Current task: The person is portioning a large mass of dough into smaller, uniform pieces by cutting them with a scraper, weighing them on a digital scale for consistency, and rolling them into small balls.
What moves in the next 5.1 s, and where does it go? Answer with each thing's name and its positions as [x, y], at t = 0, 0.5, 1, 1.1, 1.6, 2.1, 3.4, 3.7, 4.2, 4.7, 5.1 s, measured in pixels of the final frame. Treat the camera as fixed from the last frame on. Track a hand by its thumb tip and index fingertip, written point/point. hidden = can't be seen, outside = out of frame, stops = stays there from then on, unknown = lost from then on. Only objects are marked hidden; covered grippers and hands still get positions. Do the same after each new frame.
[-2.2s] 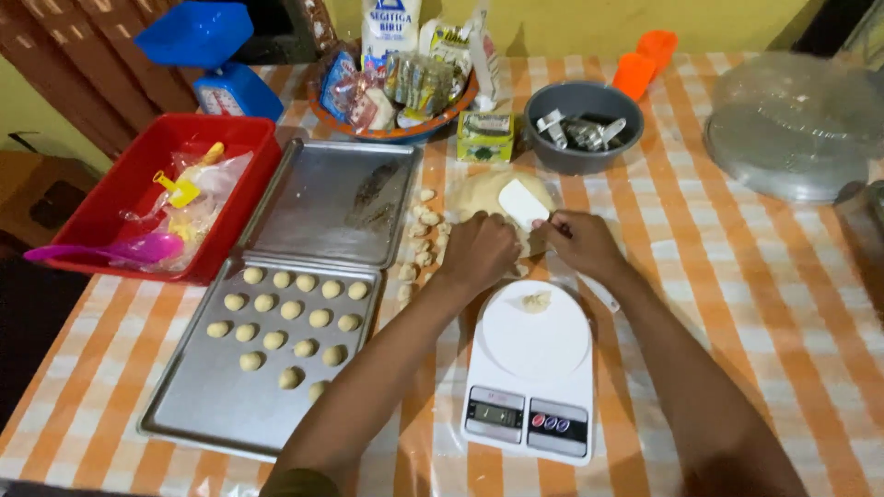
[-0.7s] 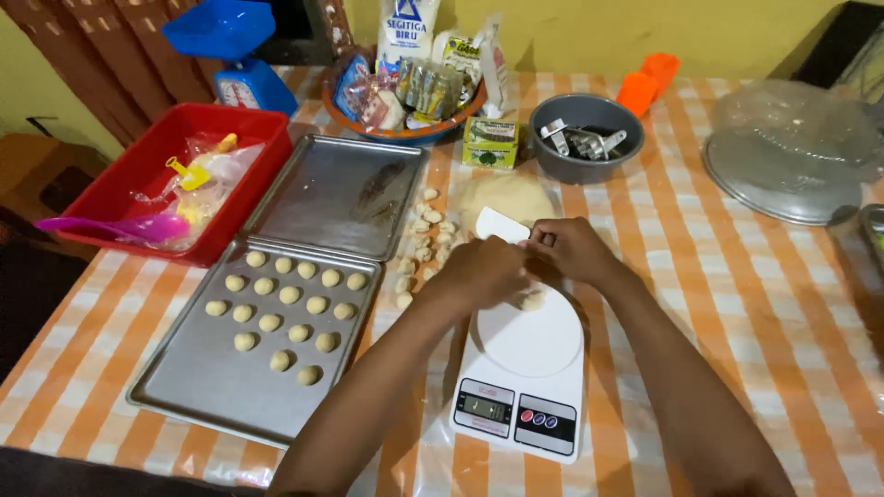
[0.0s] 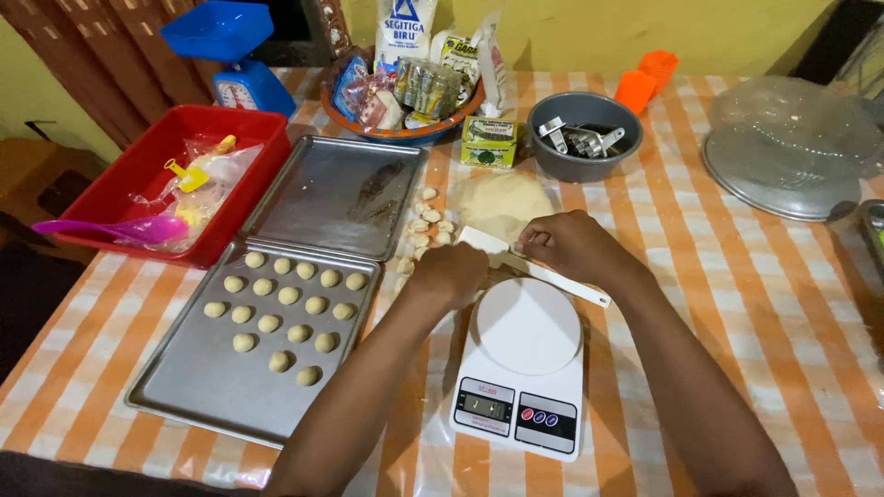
white spatula: [532, 268] [535, 271] [535, 271] [535, 271] [534, 273] [567, 233] [586, 253] stops
white digital scale: [522, 366] [522, 366] [522, 366] [522, 366] [522, 366] [522, 366] [542, 378] [629, 385] [712, 352] [707, 347] [707, 347]
small dough ball: hidden hidden hidden hidden hidden hidden [432, 294] [432, 294] [432, 294] [432, 294] [459, 304]
left hand: [471, 299]/[467, 290] [491, 237]/[498, 234] [509, 210]/[525, 186] [514, 221]/[530, 203] [495, 204]/[492, 200] [483, 199]/[491, 191] [487, 354]/[473, 362] [581, 363]/[558, 379] [645, 329]/[653, 339] [507, 312]/[512, 312] [462, 309]/[468, 294]
right hand: [521, 254]/[520, 249] [501, 227]/[487, 221] [528, 198]/[511, 190] [518, 214]/[505, 183] [551, 280]/[552, 277] [577, 251]/[579, 251] [572, 309]/[571, 302] [643, 310]/[635, 308] [719, 281]/[716, 283] [528, 280]/[511, 276] [520, 229]/[519, 227]

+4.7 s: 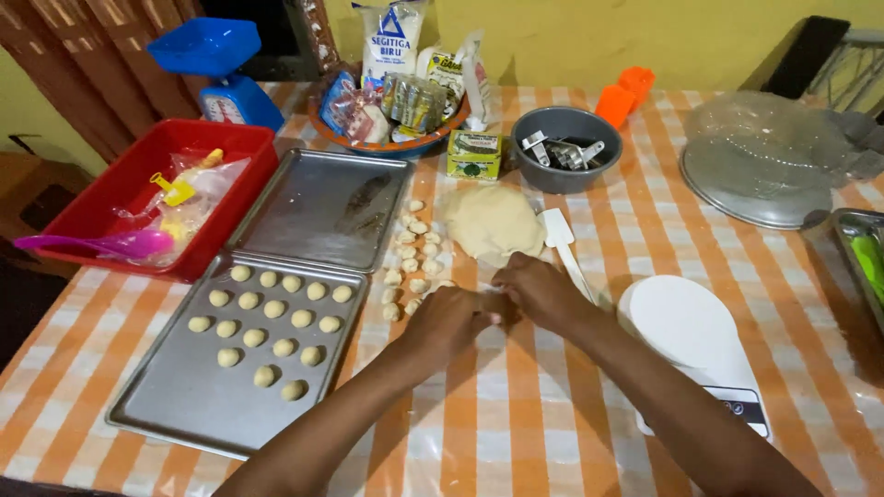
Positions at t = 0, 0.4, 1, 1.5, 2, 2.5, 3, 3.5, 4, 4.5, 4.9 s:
small dough ball: [412, 306] [444, 315] [461, 320] [468, 321] [476, 322] [470, 315] [471, 313] hidden hidden hidden hidden
left hand: [491, 323]/[497, 323] [448, 321]/[454, 305] [457, 319]/[455, 306] [457, 317]/[449, 330] [428, 326]/[435, 312] [418, 312]/[415, 300] [403, 303]/[403, 300] [403, 302]/[406, 304] [417, 305]/[417, 302] [417, 288]/[431, 274] [398, 268]/[406, 267]
right hand: [513, 291]/[496, 286] [505, 241]/[503, 239] [461, 338]/[450, 291] [474, 319]/[464, 312] [452, 319]/[456, 314] [479, 315]/[470, 310] [482, 311]/[468, 307] [485, 320]/[471, 297] [487, 316]/[471, 307] [474, 329]/[469, 310] [476, 318]/[468, 300]

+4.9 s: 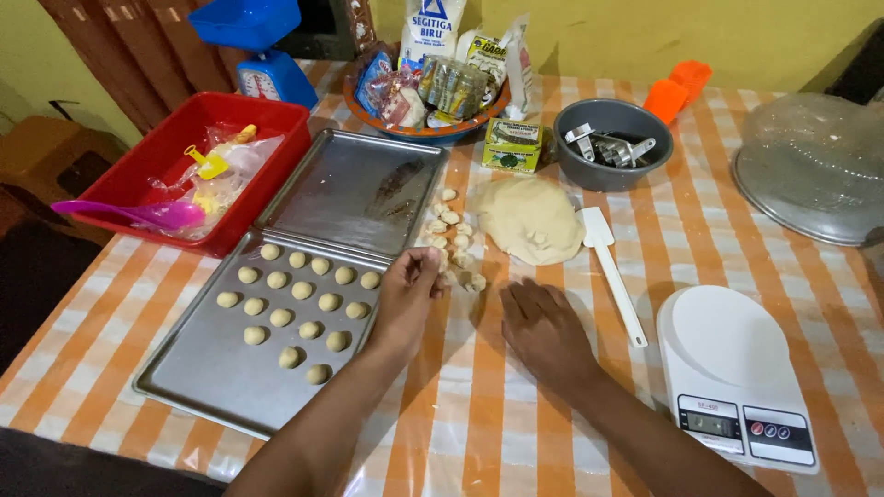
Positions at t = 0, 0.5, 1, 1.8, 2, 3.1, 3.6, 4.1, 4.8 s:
small dough lump: [439, 260] [438, 255] [441, 258] [448, 265] [447, 264] hidden [578, 470] [502, 345] [460, 277]
left hand: [434, 258]/[441, 257] [426, 257]/[437, 244] [437, 257]/[438, 254] [440, 260]/[450, 257] [439, 259]/[449, 257] [455, 263]/[457, 253] outside/[624, 452] [530, 485]/[548, 441] [465, 286]/[476, 282]
right hand: [509, 314]/[502, 296] [494, 326]/[491, 309] [505, 315]/[506, 291] [499, 319]/[506, 290] [502, 317]/[510, 292] [510, 313]/[509, 311] [514, 317]/[509, 313] [508, 318]/[510, 313] [505, 315]/[508, 307]

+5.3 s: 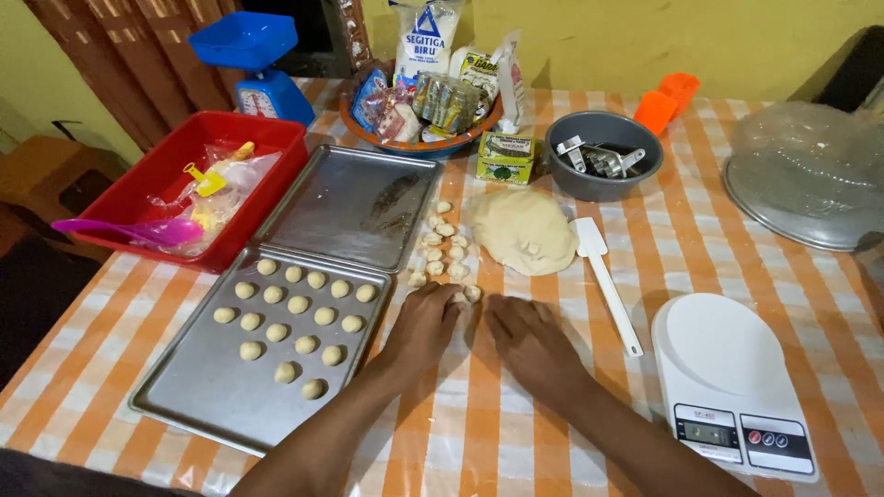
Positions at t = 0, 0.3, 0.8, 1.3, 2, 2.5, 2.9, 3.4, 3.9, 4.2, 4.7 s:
small dough lump: [457, 298] [461, 302] [455, 293] [450, 282] [450, 283] [456, 288] [459, 293] [457, 291] [455, 289] [452, 286] [445, 287]
left hand: [460, 303]/[461, 295] [463, 308]/[461, 298] [456, 293]/[464, 286] [459, 283]/[466, 284] [448, 279]/[464, 274] [451, 279]/[463, 286] [455, 281]/[466, 288] [460, 284]/[470, 291] [452, 293]/[471, 280] [450, 285]/[465, 279] [459, 288]/[462, 288]
right hand: [496, 334]/[493, 314] [497, 331]/[493, 316] [497, 329]/[499, 304] [499, 330]/[493, 318] [501, 339]/[481, 318] [506, 327]/[494, 305] [501, 321]/[490, 309] [506, 326]/[490, 310] [511, 330]/[492, 313] [502, 330]/[486, 308] [516, 321]/[501, 316]

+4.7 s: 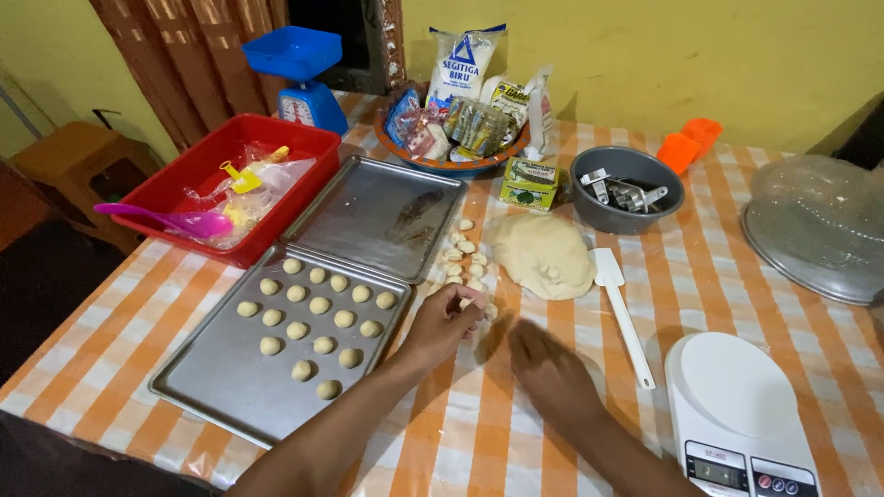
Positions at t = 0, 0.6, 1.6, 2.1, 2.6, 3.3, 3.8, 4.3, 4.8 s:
small dough lump: [467, 304] [469, 308] [478, 311] [479, 313] [483, 323] [478, 311] [484, 316] [477, 318] [478, 324]
left hand: [480, 305]/[483, 306] [475, 307]/[483, 309] [475, 312]/[488, 304] [482, 319]/[489, 311] [494, 334]/[483, 324] [475, 308]/[485, 304] [486, 323]/[487, 319] [473, 326]/[489, 312] [477, 330]/[489, 317]
right hand: [532, 344]/[517, 338] [523, 360]/[508, 326] [521, 359]/[504, 330] [527, 343]/[523, 319] [516, 352]/[523, 332] [520, 353]/[521, 330] [519, 357]/[503, 333] [524, 353]/[522, 328] [518, 362]/[503, 334]

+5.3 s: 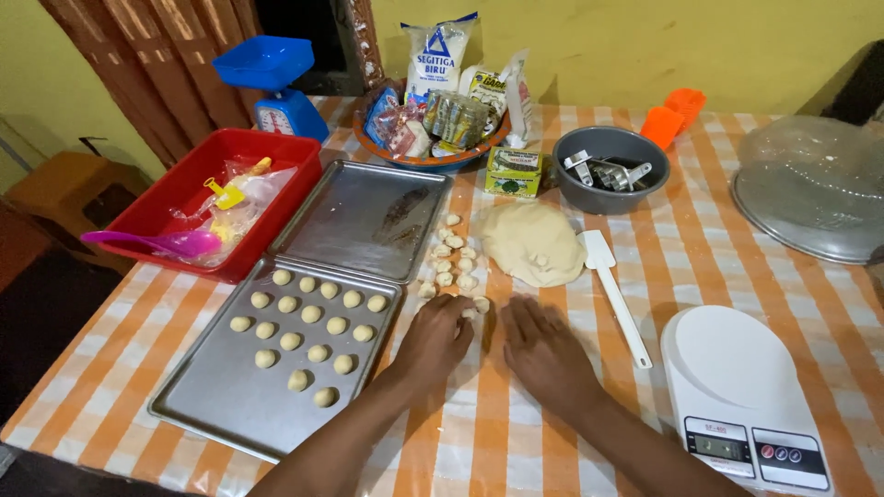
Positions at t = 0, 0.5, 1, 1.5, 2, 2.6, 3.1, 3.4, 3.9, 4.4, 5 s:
left hand: [465, 320]/[477, 310] [470, 333]/[470, 326] [469, 333]/[467, 329] [466, 325]/[482, 317] [463, 329]/[477, 311] [474, 338]/[469, 327] [454, 322]/[478, 307] [466, 320]/[476, 312] [440, 336]/[478, 312] [450, 325]/[476, 306] [460, 329]/[476, 320]
right hand: [512, 344]/[504, 310] [517, 342]/[496, 324] [514, 336]/[504, 315] [509, 346]/[498, 330] [515, 345]/[510, 314] [507, 352]/[496, 324] [509, 345]/[515, 310] [513, 347]/[512, 314] [515, 341]/[503, 325] [511, 343]/[514, 311] [503, 348]/[496, 321]

